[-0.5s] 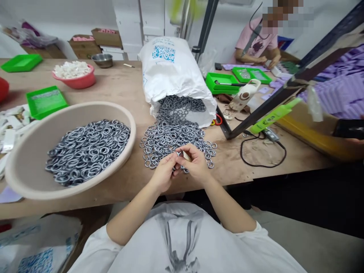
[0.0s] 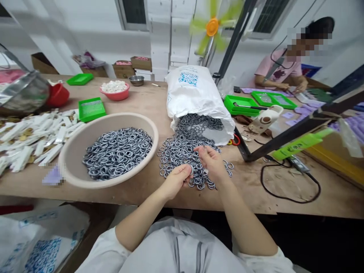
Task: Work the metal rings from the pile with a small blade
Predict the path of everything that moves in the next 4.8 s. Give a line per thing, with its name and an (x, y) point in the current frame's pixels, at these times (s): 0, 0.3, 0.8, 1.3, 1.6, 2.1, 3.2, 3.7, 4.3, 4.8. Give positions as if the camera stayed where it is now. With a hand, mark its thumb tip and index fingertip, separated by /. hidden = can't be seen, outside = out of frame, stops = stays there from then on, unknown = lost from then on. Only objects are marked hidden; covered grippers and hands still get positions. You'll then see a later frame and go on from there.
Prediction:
small blade with white handle: (198, 149) (194, 148) (208, 166) (208, 168) (215, 155) (205, 168) (209, 150) (204, 156) (205, 163) (198, 173)
handful of metal rings: (188, 176) (187, 169) (199, 171) (199, 174) (202, 167) (197, 170) (180, 171) (187, 162) (192, 172) (191, 175)
left hand: (194, 165)/(189, 176) (193, 162)/(188, 171) (206, 168)/(201, 171) (210, 165)/(202, 169) (210, 154)/(203, 165) (207, 156)/(200, 163) (184, 162)/(186, 165) (194, 158)/(192, 164) (200, 164)/(196, 172) (196, 164)/(190, 173)
right hand: (198, 147)/(193, 151) (197, 147)/(191, 148) (201, 169)/(195, 165) (202, 167)/(198, 162) (215, 155)/(209, 160) (200, 169)/(206, 176) (205, 150)/(207, 154) (198, 155)/(204, 162) (197, 165)/(193, 165) (194, 173)/(199, 182)

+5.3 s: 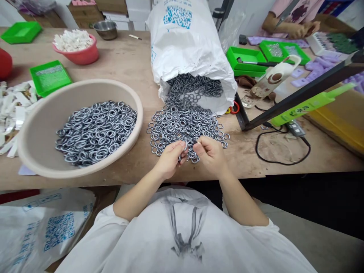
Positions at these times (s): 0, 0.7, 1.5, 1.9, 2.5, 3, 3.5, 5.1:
small blade with white handle: (197, 144) (196, 136) (190, 149) (206, 129) (194, 124) (189, 125) (198, 132) (198, 139)
handful of metal rings: (183, 153) (180, 149) (183, 154) (178, 153) (179, 156) (176, 164) (176, 155) hidden
left hand: (191, 143)/(184, 154) (185, 137)/(183, 145) (190, 139)/(185, 147) (185, 143)/(183, 150) (188, 148)/(186, 150) (185, 150)/(177, 158) (185, 144)/(180, 146) unknown
right hand: (196, 140)/(203, 150) (188, 135)/(190, 143) (184, 149)/(192, 157) (197, 128)/(204, 134) (190, 124)/(194, 124) (190, 127)/(191, 125) (190, 131)/(196, 141) (185, 137)/(186, 143)

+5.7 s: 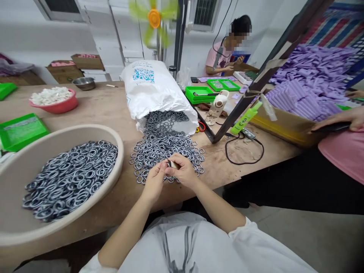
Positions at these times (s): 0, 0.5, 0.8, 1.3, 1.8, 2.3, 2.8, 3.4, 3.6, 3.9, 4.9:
small blade with white handle: (172, 164) (170, 161) (168, 166) (169, 168) (173, 146) (170, 146) (172, 155) (174, 156) (176, 158) (174, 160) (170, 167)
handful of metal rings: (167, 165) (164, 163) (162, 166) (165, 168) (160, 170) (157, 170) (162, 164) (165, 161) (167, 166) (167, 166) (165, 168)
left hand: (167, 163)/(170, 169) (165, 158)/(166, 169) (161, 157)/(162, 170) (165, 158)/(163, 169) (161, 167)/(164, 168) (158, 161)/(159, 163) (165, 157)/(166, 163) (166, 156)/(167, 163) (168, 159)/(171, 166) (170, 160)/(172, 163) (165, 158)/(165, 168)
right hand: (164, 170)/(163, 166) (161, 163)/(163, 163) (165, 163)/(168, 170) (163, 169)/(172, 176) (169, 148)/(173, 147) (168, 148)/(170, 146) (162, 158)/(169, 162) (166, 158)/(167, 159) (167, 157)/(167, 160) (166, 163)/(166, 163) (164, 168)/(171, 174)

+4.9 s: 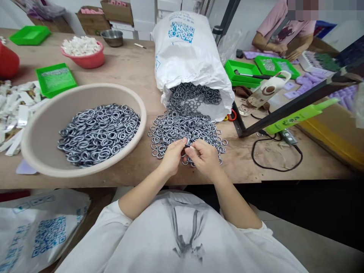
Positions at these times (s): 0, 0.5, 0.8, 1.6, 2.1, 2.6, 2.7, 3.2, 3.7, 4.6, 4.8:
small blade with white handle: (192, 149) (192, 150) (190, 150) (195, 123) (197, 133) (199, 141) (199, 139) (191, 149) (192, 145) (196, 140) (196, 143)
handful of metal rings: (186, 148) (187, 149) (185, 151) (170, 150) (185, 142) (188, 150) (185, 150) (185, 151) (182, 157) (182, 155) (187, 155)
left hand: (190, 138)/(185, 149) (191, 141)/(186, 151) (190, 142)/(185, 151) (175, 143)/(177, 144) (190, 140)/(187, 143) (194, 141)/(189, 149) (191, 139)/(186, 149) (191, 140)/(185, 150) (188, 149)/(182, 158) (189, 140)/(190, 152) (192, 142)/(188, 151)
right hand: (186, 149)/(190, 156) (186, 150)/(192, 160) (184, 150)/(189, 161) (190, 125)/(193, 122) (189, 133)/(194, 137) (187, 143)/(186, 141) (190, 140)/(188, 145) (185, 149)/(189, 157) unknown

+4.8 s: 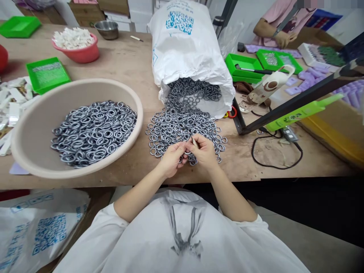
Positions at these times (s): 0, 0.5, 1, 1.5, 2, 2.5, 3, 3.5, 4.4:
small blade with white handle: (195, 142) (197, 140) (190, 151) (189, 146) (192, 129) (193, 144) (189, 150) (191, 125) (196, 129)
handful of metal rings: (185, 154) (184, 152) (182, 154) (179, 158) (164, 154) (183, 151) (183, 152) (173, 155) (175, 141)
left hand: (190, 141)/(187, 150) (187, 140)/(184, 151) (186, 141)/(181, 152) (182, 149)/(180, 158) (169, 140)/(171, 143) (190, 141)/(185, 150) (188, 141)/(182, 150) (179, 148)/(181, 148) (185, 139)/(181, 139)
right hand: (186, 143)/(189, 145) (189, 141)/(188, 145) (185, 150)/(191, 159) (180, 143)/(184, 149) (185, 132)/(188, 133) (184, 144)/(187, 144) (184, 151)/(186, 158) (184, 127)/(189, 127) (193, 129)/(194, 134)

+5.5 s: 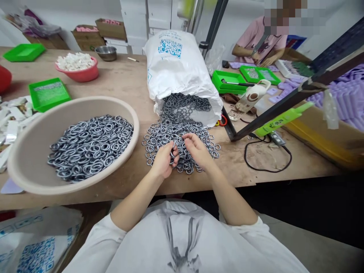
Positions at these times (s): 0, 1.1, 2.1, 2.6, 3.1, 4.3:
small blade with white handle: (185, 140) (191, 154) (188, 160) (189, 145) (195, 128) (189, 145)
handful of metal rings: (172, 155) (181, 168) (177, 170) (110, 137) hidden hidden
left hand: (177, 137)/(175, 148) (187, 155)/(183, 164) (183, 154)/(178, 164) (116, 127)/(119, 118) (128, 134)/(125, 128) (181, 145)/(179, 160)
right hand: (184, 138)/(183, 138) (182, 157)/(183, 158) (183, 159)/(187, 168) (185, 143)/(186, 147) (193, 129)/(193, 130) (186, 147)/(187, 154)

